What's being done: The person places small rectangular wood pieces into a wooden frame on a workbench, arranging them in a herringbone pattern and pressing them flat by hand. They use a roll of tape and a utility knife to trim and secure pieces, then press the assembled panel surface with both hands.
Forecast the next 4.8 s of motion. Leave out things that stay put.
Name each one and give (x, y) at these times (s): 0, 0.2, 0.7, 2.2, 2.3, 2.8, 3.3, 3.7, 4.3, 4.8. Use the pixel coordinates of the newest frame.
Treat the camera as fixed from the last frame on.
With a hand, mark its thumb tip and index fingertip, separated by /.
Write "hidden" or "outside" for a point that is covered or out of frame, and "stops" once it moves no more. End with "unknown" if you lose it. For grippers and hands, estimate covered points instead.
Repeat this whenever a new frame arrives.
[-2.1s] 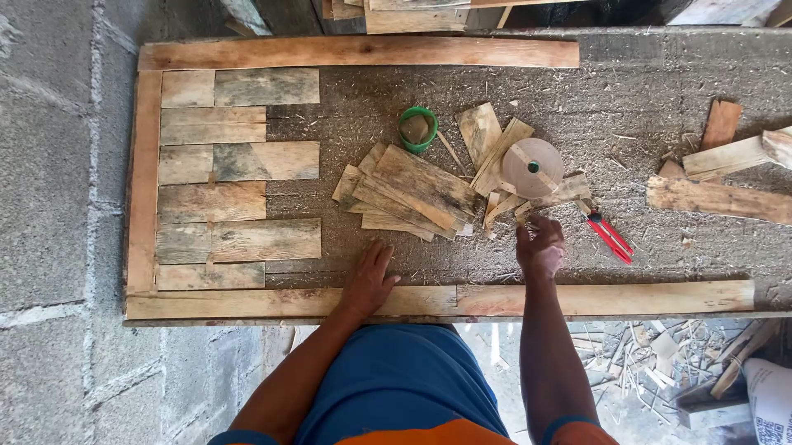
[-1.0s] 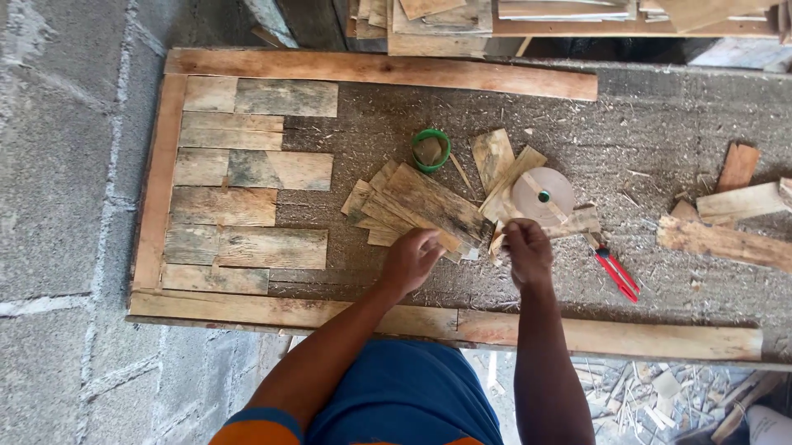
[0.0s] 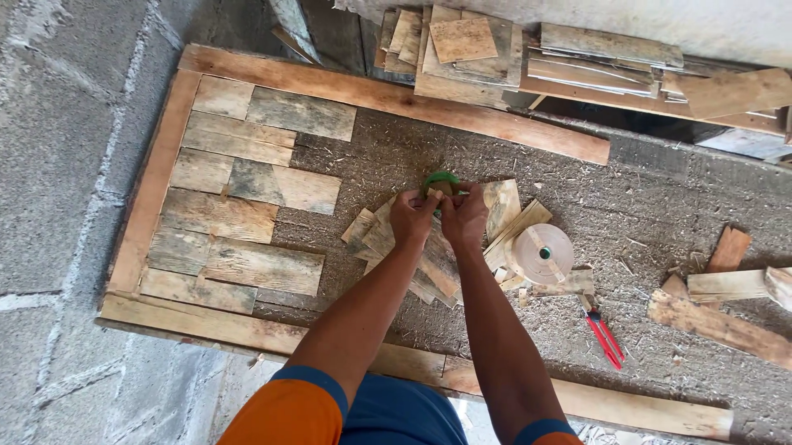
short strip of brown paper tape: (439, 195) (439, 194) (445, 200) (424, 205) (418, 208) (372, 228) (277, 226) (233, 179) (234, 164) (237, 164)
left hand: (438, 193)/(420, 194) (436, 191)/(421, 194) (431, 189)/(423, 190) (417, 209)/(402, 201) (410, 212)/(397, 201) (367, 233)/(352, 224) (272, 234)/(260, 233) (230, 215)/(217, 200) (243, 197)/(226, 183) (247, 193)/(228, 178)
right hand: (444, 196)/(459, 187) (446, 199)/(459, 188) (458, 201)/(474, 184) (444, 189)/(466, 182) (453, 188)/(470, 180) (377, 223)/(379, 226) (275, 215)/(280, 214) (235, 163)/(239, 162) (230, 154)/(237, 150) (228, 155)/(235, 151)

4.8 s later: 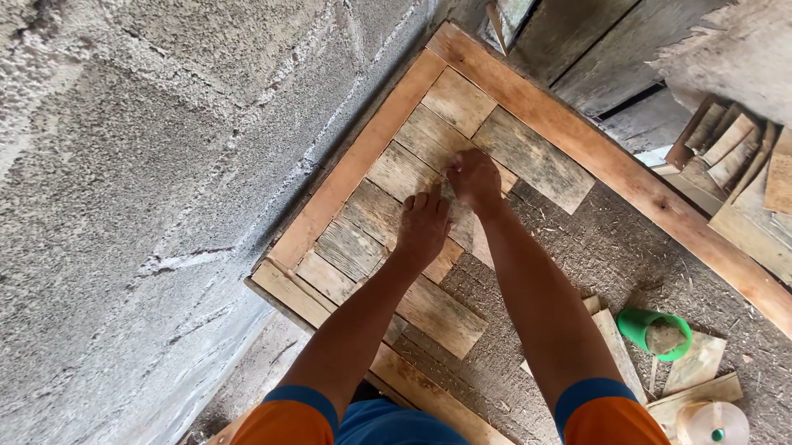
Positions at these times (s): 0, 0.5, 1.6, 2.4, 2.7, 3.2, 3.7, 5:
short strip of brown paper tape: hidden hidden hidden hidden outside outside outside (668, 364)
left hand: (452, 226)/(441, 202) (452, 225)/(439, 200) (440, 221)/(436, 213) (510, 401)/(512, 387) (520, 428)/(524, 412) (536, 444)/(538, 427) outside (656, 346)/(653, 339)
right hand: (446, 171)/(454, 169) (450, 161)/(457, 163) (484, 201)/(484, 193) outside outside outside outside (676, 368)/(684, 366)

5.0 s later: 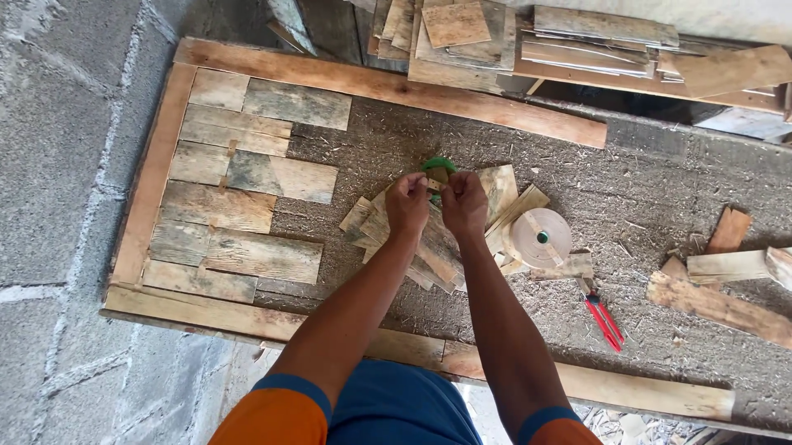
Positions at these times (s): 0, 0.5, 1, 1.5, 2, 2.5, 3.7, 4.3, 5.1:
short strip of brown paper tape: (434, 185) (436, 179) (445, 181) (436, 184) (424, 184) (419, 188) (284, 198) (171, 179) (169, 182)
left hand: (424, 178)/(426, 175) (435, 175)/(419, 178) (422, 170)/(410, 177) (430, 187)/(425, 176) (421, 184)/(408, 181) (413, 192)/(399, 185) (270, 240)/(267, 239) (210, 211)/(186, 201) (199, 202)/(170, 187)
right hand: (445, 186)/(452, 181) (445, 183)/(457, 175) (458, 184)/(473, 176) (451, 179)/(462, 166) (432, 180)/(461, 169) (434, 178)/(457, 176) (292, 189)/(297, 191) (173, 166)/(178, 165) (175, 175)/(186, 173)

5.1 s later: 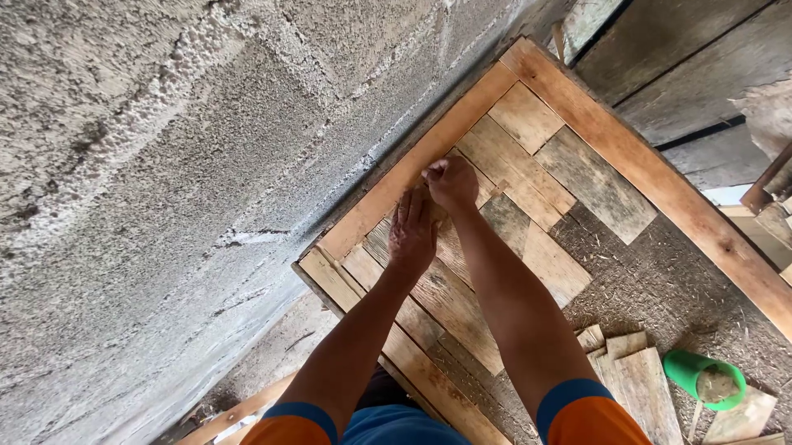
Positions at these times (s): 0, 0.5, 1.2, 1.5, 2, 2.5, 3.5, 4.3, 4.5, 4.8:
left hand: (438, 223)/(424, 191) (442, 221)/(424, 187) (439, 220)/(424, 189) (441, 222)/(401, 182) (436, 224)/(398, 184) (385, 357)/(337, 324) (366, 441)/(372, 442) outside (419, 438)/(413, 423) (446, 433)/(437, 414)
right hand: (423, 171)/(431, 172) (423, 170)/(434, 169) (429, 164)/(443, 161) (421, 174)/(444, 162) (463, 205)/(463, 197) outside outside outside outside outside

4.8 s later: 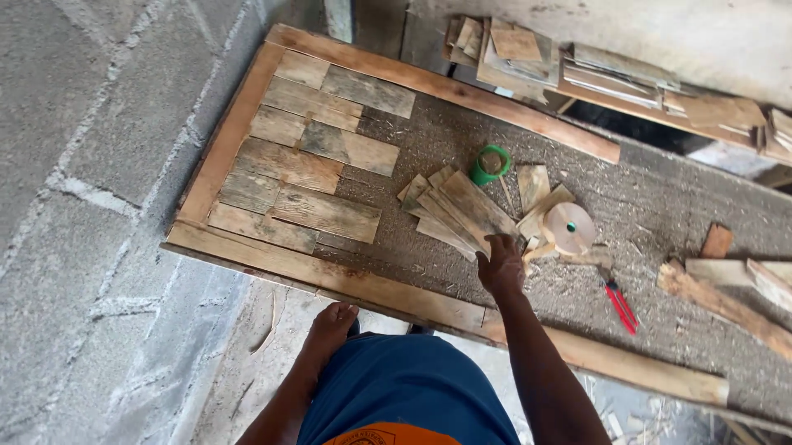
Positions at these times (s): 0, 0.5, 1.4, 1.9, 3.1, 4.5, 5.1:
weathered rectangular wood veneer piece: (479, 211) (475, 206) (460, 210) (465, 139) (442, 130) (453, 134) (453, 134)
left hand: (354, 308)/(349, 308) (377, 313)/(367, 315) (425, 258)/(413, 247) (421, 165)/(418, 157) (403, 122)/(404, 95) (402, 124)/(405, 99) (425, 123)/(419, 95)
right hand: (478, 254)/(488, 237) (477, 243)/(491, 209) (482, 245)/(494, 207) (485, 169)/(509, 126) (461, 147)/(468, 109) (447, 176)/(447, 171) (572, 292)/(573, 285)

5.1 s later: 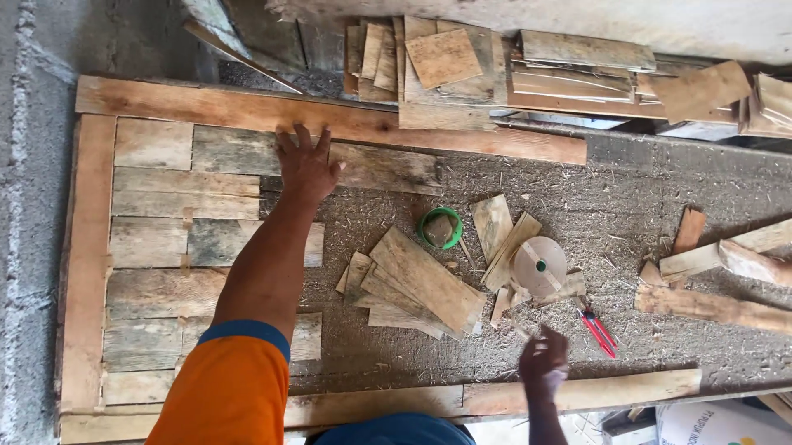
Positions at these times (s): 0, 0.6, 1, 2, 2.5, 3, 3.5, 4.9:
red utility knife: (596, 329) (586, 318) (646, 295) (556, 180) (553, 177) (551, 173) (549, 170) (456, 174)
left hand: (343, 162)/(326, 124) (343, 161)/(324, 122) (343, 162)/(309, 123) (339, 165)/(305, 125) (340, 164)/(306, 123) (340, 163)/(306, 122) (339, 163)/(310, 122) (333, 169)/(292, 126)
right hand: (542, 335)/(543, 327) (587, 326)/(596, 317) (633, 296)/(648, 301) (547, 168)/(555, 169) (548, 164)/(554, 166) (540, 167)/(551, 164) (538, 165)/(550, 160) (452, 181)/(452, 165)

